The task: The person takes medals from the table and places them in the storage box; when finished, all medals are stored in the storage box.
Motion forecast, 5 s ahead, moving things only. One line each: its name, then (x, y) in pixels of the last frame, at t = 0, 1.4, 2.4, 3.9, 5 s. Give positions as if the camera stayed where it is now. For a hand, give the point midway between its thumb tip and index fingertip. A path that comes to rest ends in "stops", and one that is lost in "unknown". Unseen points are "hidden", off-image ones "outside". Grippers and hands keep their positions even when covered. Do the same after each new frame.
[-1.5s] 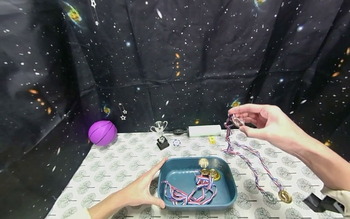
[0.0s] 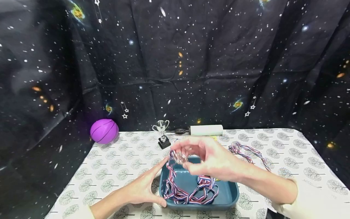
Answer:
silver medal with striped ribbon: (179, 158) (205, 173) (205, 172) (206, 172) (199, 172)
right hand: (176, 156) (202, 170) (204, 165) (217, 180) (217, 180)

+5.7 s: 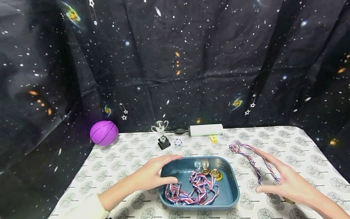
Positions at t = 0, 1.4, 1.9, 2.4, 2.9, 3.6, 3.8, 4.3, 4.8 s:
silver medal with striped ribbon: (273, 197) (274, 195) (261, 151) (220, 125) (183, 124) (168, 137) (172, 154) (197, 190) (201, 179)
left hand: (178, 167) (164, 181) stops
right hand: (250, 167) (266, 191) (254, 152) (216, 126) (182, 126) (165, 137) (168, 152) (192, 187) (196, 175)

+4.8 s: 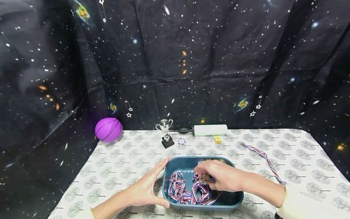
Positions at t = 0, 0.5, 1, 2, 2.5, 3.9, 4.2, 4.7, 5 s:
silver medal with striped ribbon: (205, 179) (201, 172) (199, 173) (197, 174) (195, 174) (198, 168) (199, 171) (197, 172) (196, 172)
right hand: (199, 175) (197, 168) (198, 167) (226, 159) (224, 178) (223, 179) (223, 179) (223, 179) (228, 175)

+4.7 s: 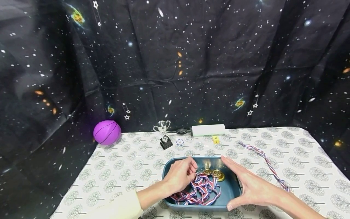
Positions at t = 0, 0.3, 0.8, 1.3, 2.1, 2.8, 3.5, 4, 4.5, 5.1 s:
bronze medal with striped ribbon: (291, 199) (291, 199) (291, 199) (291, 199) (293, 198) (290, 155) (251, 105) (221, 106) (188, 129) (177, 165)
left hand: (193, 169) (190, 166) (172, 159) (167, 176) stops
right hand: (220, 178) (225, 174) (272, 173) (284, 189) (283, 194) (283, 156) (247, 107) (217, 107) (187, 130) (177, 165)

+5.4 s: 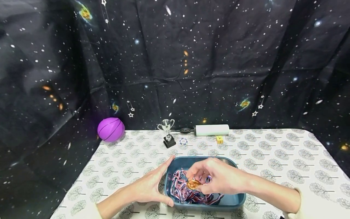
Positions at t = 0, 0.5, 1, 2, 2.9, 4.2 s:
bronze medal with striped ribbon: (194, 184) (205, 193) (206, 189) (209, 191) (209, 190) (196, 172)
left hand: (172, 176) (182, 177) (197, 187) (200, 186) (200, 186) (190, 169)
right hand: (190, 182) (201, 191) (202, 185) (210, 173) (221, 180) (220, 180)

